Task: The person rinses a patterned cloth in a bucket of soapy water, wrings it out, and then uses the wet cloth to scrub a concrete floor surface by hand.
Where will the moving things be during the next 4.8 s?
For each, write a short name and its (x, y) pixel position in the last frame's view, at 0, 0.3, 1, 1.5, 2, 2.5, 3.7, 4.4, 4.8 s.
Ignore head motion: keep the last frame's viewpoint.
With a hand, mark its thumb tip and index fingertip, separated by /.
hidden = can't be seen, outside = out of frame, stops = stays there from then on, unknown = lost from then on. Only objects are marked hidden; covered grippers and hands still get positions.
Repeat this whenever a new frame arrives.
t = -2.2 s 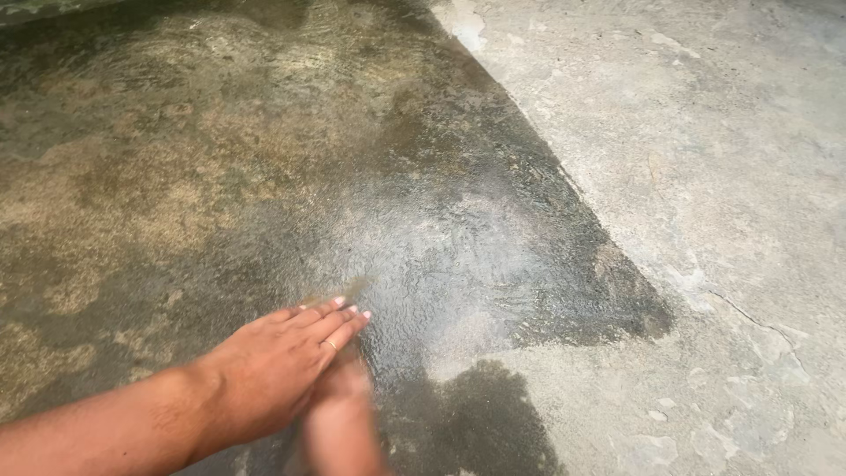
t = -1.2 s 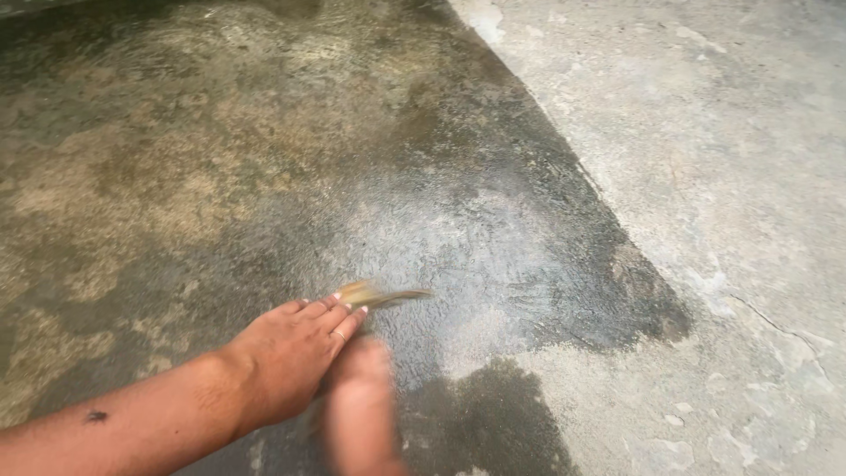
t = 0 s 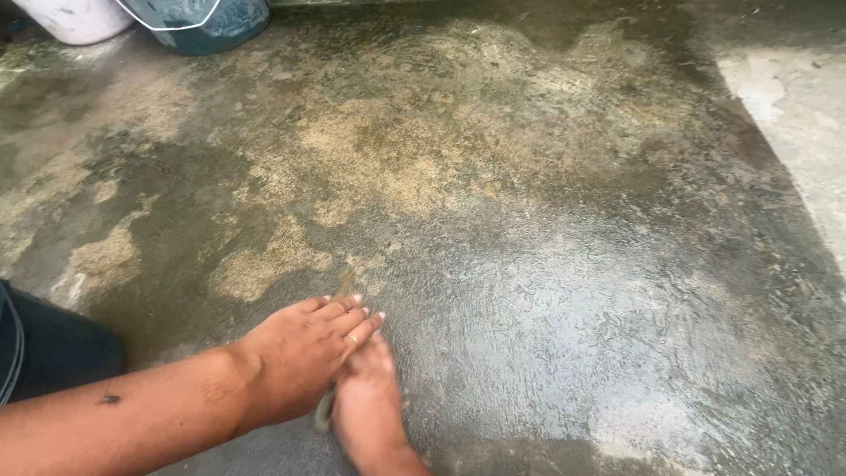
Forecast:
orange and grey patterned cloth: (341, 344) (432, 302) (306, 326) (59, 334) outside outside outside outside outside
left hand: (322, 373)/(378, 317) (273, 361)/(337, 315) (154, 376)/(219, 308) outside outside outside outside outside outside
right hand: (346, 359)/(334, 337) (464, 303)/(444, 300) (319, 373)/(294, 340) (66, 309)/(62, 296) outside outside (54, 337)/(68, 332) outside outside

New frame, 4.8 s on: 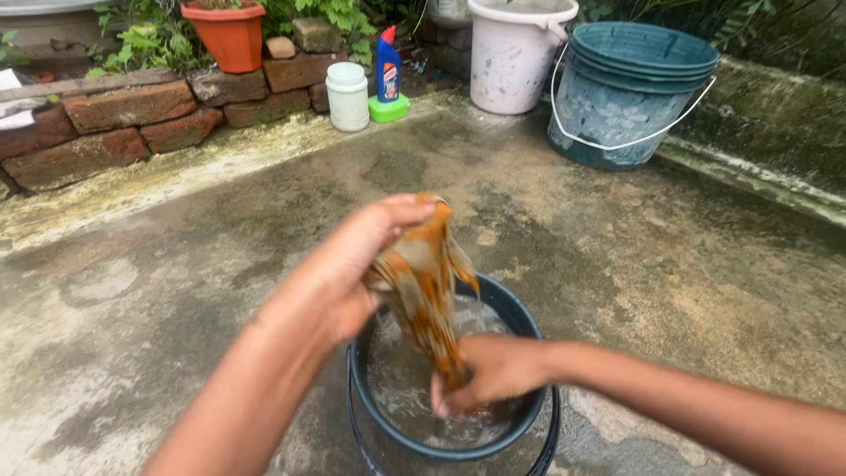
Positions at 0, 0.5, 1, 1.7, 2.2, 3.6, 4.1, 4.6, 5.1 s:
orange and grey patterned cloth: (423, 284) (471, 330) (467, 330) (461, 331) hidden hidden (458, 313) (442, 351) (454, 360)
left hand: (434, 208)/(440, 219) (433, 350)/(426, 332) (421, 390)/(419, 388) (442, 320)/(445, 255) (421, 392)/(422, 375) (419, 387)/(414, 369) (425, 354)/(427, 311) (422, 364)/(425, 355) (426, 369)/(422, 352)
right hand: (443, 411)/(440, 405) (481, 329)/(459, 277) (490, 375)/(474, 364) (446, 313)/(440, 275) (482, 398)/(465, 359) (468, 361)/(461, 355) (455, 285)/(448, 273) (457, 362)/(440, 343) (435, 410)/(433, 359)

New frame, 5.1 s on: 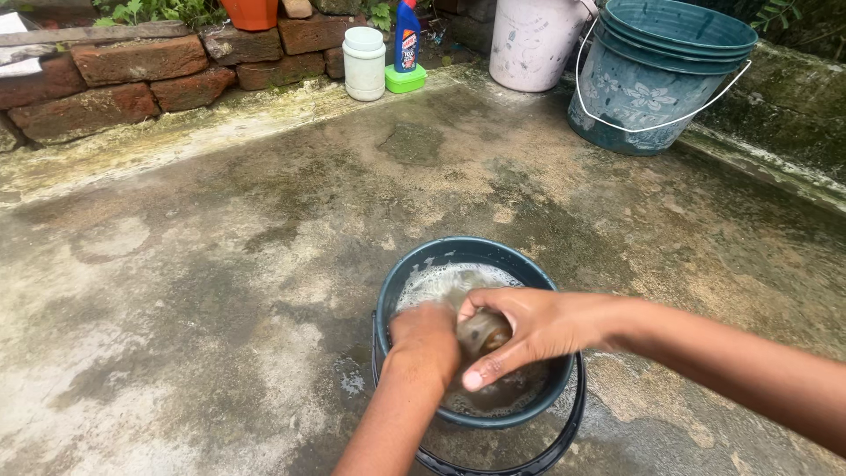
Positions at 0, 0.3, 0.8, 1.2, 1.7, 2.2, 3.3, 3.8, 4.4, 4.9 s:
orange and grey patterned cloth: (484, 336) (471, 342) (473, 341) (471, 335) (478, 322) (472, 329) (535, 233) (501, 312) (484, 305) (478, 312)
left hand: (450, 344)/(444, 327) (460, 351)/(452, 339) (451, 338)/(439, 340) (450, 345)/(443, 336) (457, 328)/(451, 298) (452, 307)/(454, 268) (505, 323)/(492, 312) (496, 330)/(495, 247) (495, 289)/(485, 231) (442, 339)/(449, 288)
right hand: (477, 384)/(465, 333) (445, 388)/(452, 332) (448, 380)/(451, 336) (476, 374)/(468, 326) (496, 345)/(477, 320) (491, 347)/(465, 324) (577, 147)/(552, 151) (533, 343)/(506, 259) (485, 317)/(458, 268) (475, 354)/(464, 341)

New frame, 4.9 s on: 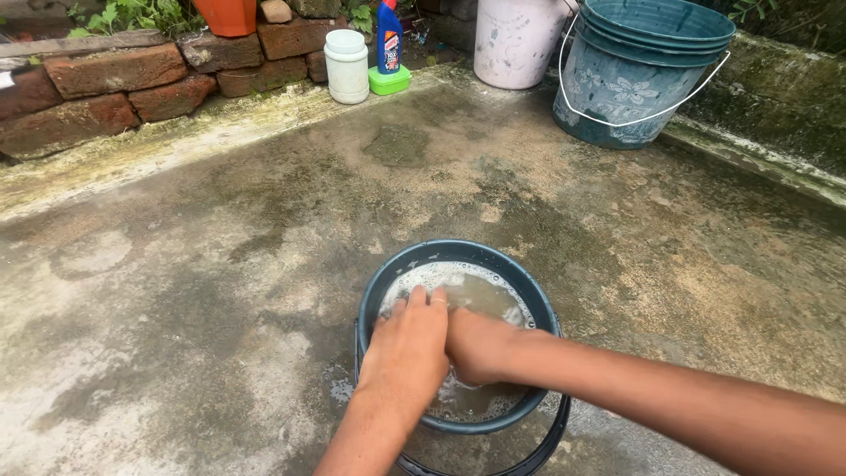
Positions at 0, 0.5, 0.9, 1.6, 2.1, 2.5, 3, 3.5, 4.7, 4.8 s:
orange and grey patterned cloth: (461, 323) (456, 329) (445, 319) (488, 285) (493, 279) (468, 291) (478, 293) (486, 312) (500, 307) (501, 307)
dark blue bucket with black handle: (459, 338) (459, 338) (459, 338) (459, 338) (459, 338) (459, 338) (459, 338) (459, 338) (448, 352) (443, 358)
left hand: (428, 351)/(433, 299) (424, 319)/(421, 275) (416, 332)/(422, 273) (486, 381)/(491, 311) (458, 321)/(472, 296) (450, 292)/(440, 249) (473, 281)/(437, 245) (432, 346)/(482, 269) (383, 430)/(366, 392) (376, 421)/(367, 395)
right hand: (463, 364)/(453, 351) (472, 336)/(435, 292) (475, 349)/(449, 336) (536, 227)/(494, 209) (546, 255)/(532, 241) (487, 354)/(478, 283) (460, 324)/(448, 295) (465, 343)/(482, 342) (510, 325)/(506, 294) (513, 324)/(503, 288)

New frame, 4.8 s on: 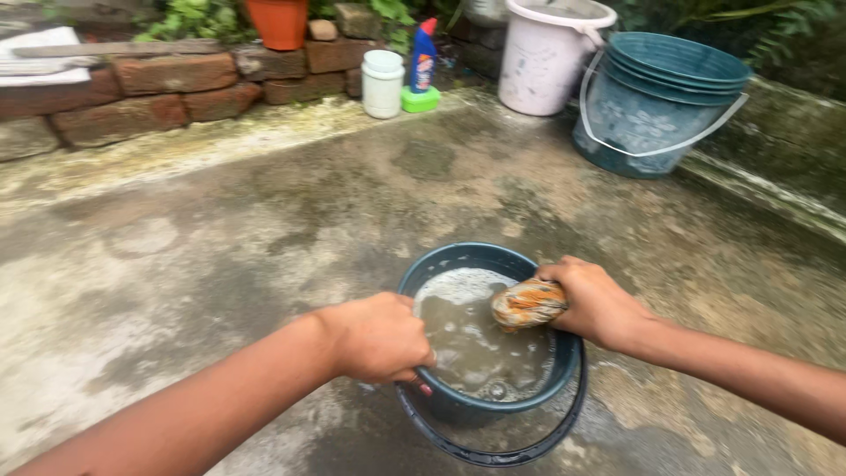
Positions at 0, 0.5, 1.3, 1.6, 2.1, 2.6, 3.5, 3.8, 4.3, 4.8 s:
orange and grey patterned cloth: (530, 303) (449, 298) (385, 277) (499, 274) (362, 323) (283, 319) outside outside outside outside
dark blue bucket with black handle: (486, 333) (403, 347) (247, 395) (247, 395) (247, 395) (247, 395) hidden hidden hidden hidden
left hand: (419, 391)/(410, 370) (327, 397)/(321, 378) (279, 419)/(305, 292) (444, 323)/(463, 207) (328, 355)/(337, 283) (279, 349)/(275, 287) (834, 380)/outside outside outside outside
right hand: (541, 318)/(533, 286) (470, 312)/(456, 281) (397, 307)/(394, 281) (487, 315)/(488, 303) (376, 372)/(393, 353) (299, 351)/(301, 308) outside outside outside outside

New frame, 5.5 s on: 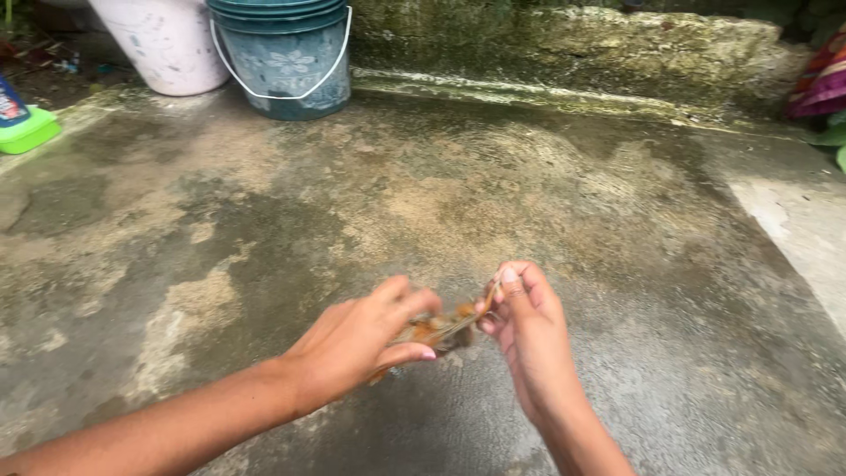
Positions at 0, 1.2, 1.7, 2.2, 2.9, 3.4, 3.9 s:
orange and grey patterned cloth: (439, 331) (444, 345) (422, 356) (427, 325) (417, 374) (419, 354) (385, 348)
left hand: (433, 352)/(433, 313) (434, 351)/(429, 360) (432, 325)/(445, 302) (385, 312)/(383, 303) (386, 295)/(380, 264) (447, 281)/(430, 285) (401, 246)/(373, 261)
right hand: (508, 272)/(499, 286) (497, 264)/(485, 288) (450, 352)/(438, 355) (532, 265)/(509, 265) (448, 358)/(446, 332) (434, 339)/(438, 289) (444, 328)/(445, 326)

